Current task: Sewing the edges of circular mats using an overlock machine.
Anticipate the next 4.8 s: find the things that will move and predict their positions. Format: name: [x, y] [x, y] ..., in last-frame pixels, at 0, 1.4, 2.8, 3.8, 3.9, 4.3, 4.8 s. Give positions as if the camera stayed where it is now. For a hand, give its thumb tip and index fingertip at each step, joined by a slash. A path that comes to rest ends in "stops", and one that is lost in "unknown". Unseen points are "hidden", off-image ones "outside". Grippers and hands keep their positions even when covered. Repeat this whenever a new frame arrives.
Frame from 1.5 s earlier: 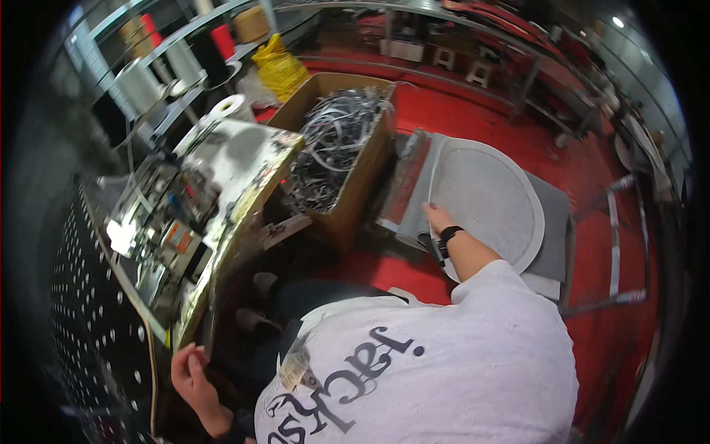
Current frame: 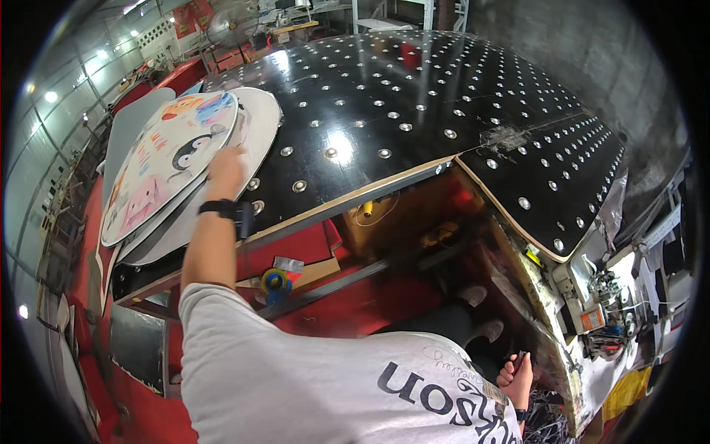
round animal-print mat: [166, 158] [471, 195] [510, 215] [523, 213] [523, 213] [525, 214] [529, 212]
left hand: [243, 159]/[248, 153] [536, 176]/[539, 175] [328, 151]/[322, 133] [348, 168]/[341, 154] [350, 170]/[344, 158] [362, 211]/[364, 198] [383, 237]/[390, 232]
right hand: [530, 352]/[515, 358] [525, 352]/[516, 352] [567, 301]/[559, 290] [550, 311]/[544, 308] [550, 311]/[544, 308] [552, 311]/[543, 315] [561, 314]/[551, 318]

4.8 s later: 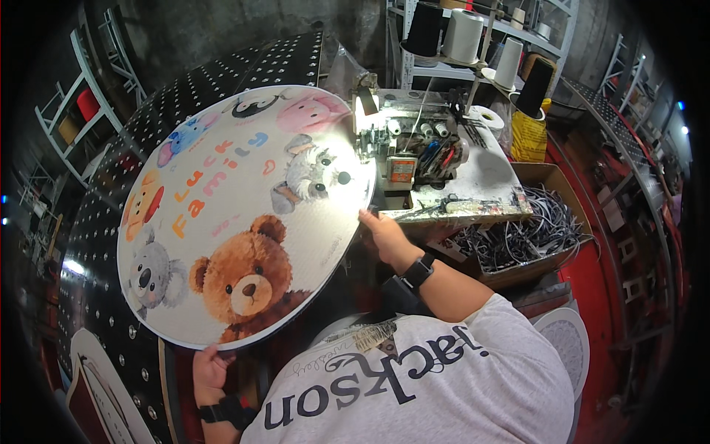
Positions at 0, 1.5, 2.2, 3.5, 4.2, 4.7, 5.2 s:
grey trimmed edge strip: hidden [380, 209] [392, 235] [379, 226] stops
small dark thread snips: hidden [386, 234] [393, 269] [389, 278] stops
left hand: [206, 342]/[209, 330] [206, 332]/[207, 321] [195, 320]/[198, 309] [205, 326]/[211, 316] [191, 317]/[200, 307] [204, 318]/[208, 307] [226, 327]/[229, 318]
right hand: [363, 210]/[362, 221] [379, 233]/[380, 235] [390, 272]/[393, 272] [393, 289]/[396, 287] stops

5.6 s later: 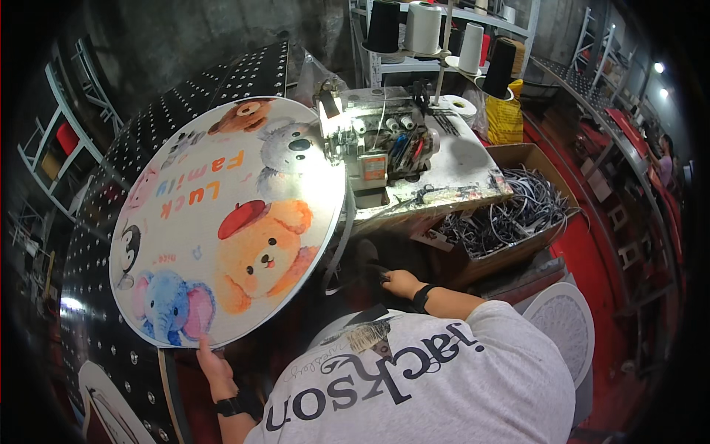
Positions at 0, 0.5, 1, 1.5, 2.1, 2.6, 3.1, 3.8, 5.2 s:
grey trimmed edge strip: [342, 246] [338, 256] [332, 276] [341, 262] [351, 271] [352, 274] [349, 277] [347, 281] [342, 274]
left hand: [199, 335]/[204, 327] [185, 336]/[190, 328] [201, 343]/[208, 333] [223, 346]/[227, 336] [223, 348]/[224, 337] [220, 346]/[221, 335] [217, 346]/[219, 336] [224, 344]/[225, 333] [180, 337]/[186, 326]
right hand: [384, 285]/[386, 282] [388, 249]/[386, 242] [342, 232]/[341, 226] [348, 265]/[351, 255] [356, 287]/[359, 276] [356, 295]/[358, 283] [357, 299]/[357, 287] [358, 300]/[359, 288] [356, 228]/[354, 223]

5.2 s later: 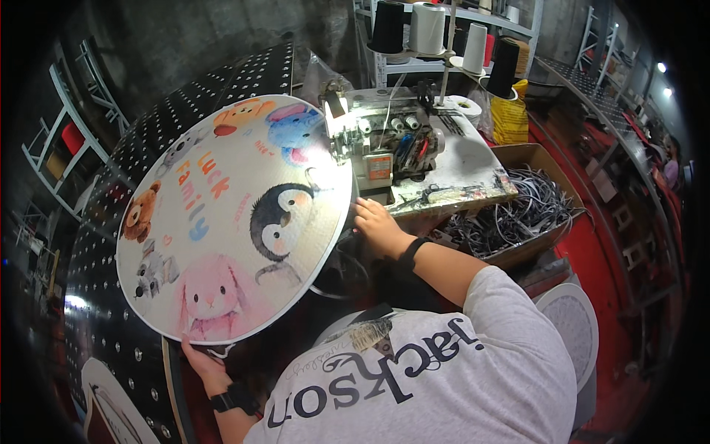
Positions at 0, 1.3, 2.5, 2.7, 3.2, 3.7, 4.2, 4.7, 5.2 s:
round animal-print mat: [233, 211] [231, 210] [231, 210] [232, 210] [231, 207] [230, 204] [229, 202] [222, 198] [220, 194]
grey trimmed edge strip: [346, 272] [353, 270] [324, 284] [325, 281] [327, 270] [327, 265] [327, 261] [326, 256] [422, 205]
small dark thread snips: hidden hidden hidden hidden [333, 222] [333, 209] [334, 197] [313, 197] [469, 152]
left hand: [184, 334]/[190, 324] [211, 326]/[214, 319] [272, 292]/[281, 294] [278, 286]/[287, 290] [294, 262]/[306, 269] [303, 247]/[317, 254] [302, 237]/[314, 243] [274, 229]/[282, 236] [289, 282]/[297, 290]
right hand: [360, 226]/[358, 221] [358, 282]/[362, 268] [308, 250]/[310, 253] [311, 244]/[314, 247] [317, 227]/[320, 229] unknown

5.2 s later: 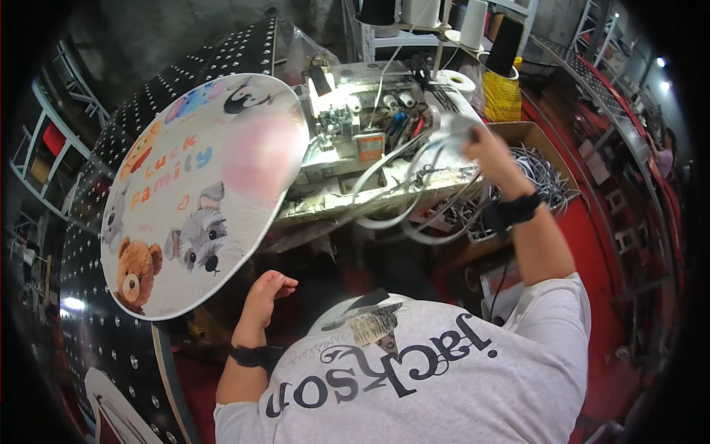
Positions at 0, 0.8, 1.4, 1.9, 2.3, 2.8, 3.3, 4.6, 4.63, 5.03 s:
round animal-print mat: [200, 189] [200, 189] [200, 189] [200, 189] [200, 189] [199, 149] [188, 188] [189, 179] stops
grey trimmed edge strip: [419, 189] [579, 145] [560, 133] [551, 183] [551, 183] hidden hidden hidden hidden hidden
small dark thread snips: [472, 134] [541, 133] [571, 134] [509, 199] [438, 258] [398, 247] [345, 186] [291, 138] [291, 137] [279, 128]
left hand: [278, 274]/[288, 282] [294, 290]/[299, 295] unknown
right hand: [470, 148]/[467, 137] [551, 151]/[555, 147] [563, 135]/[571, 140] [516, 225]/[519, 230] [434, 262]/[437, 262] [398, 253]/[400, 249] [343, 195]/[347, 193] [297, 125]/[289, 144] [295, 125]/[287, 144] [279, 130]/[287, 129]

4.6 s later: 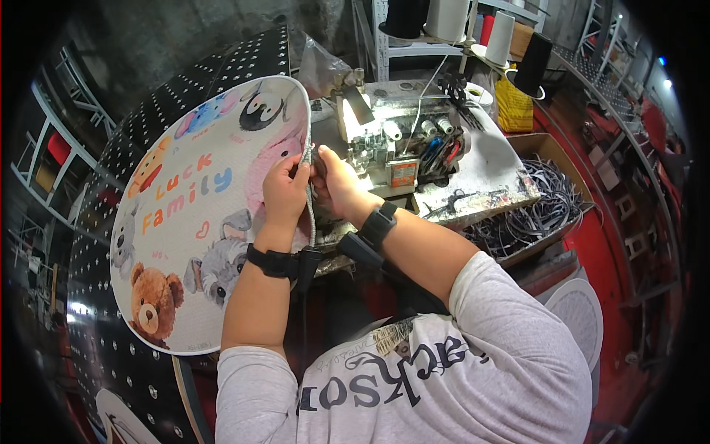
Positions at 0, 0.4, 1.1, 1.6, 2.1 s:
round animal-print mat: [206, 209] [202, 210] [197, 251] [242, 263] [275, 280]
small dark thread snips: [318, 164] [305, 153] [292, 194] [371, 185] [468, 213]
left hand: [307, 166]/[306, 160] [294, 163]/[297, 157] [295, 267]/[294, 259] [188, 363]/[205, 375] [200, 331]/[188, 318]
right hand: [322, 150]/[315, 172] [306, 157]/[313, 154] [273, 195]/[284, 199] [364, 199]/[367, 176] [453, 213]/[459, 202]

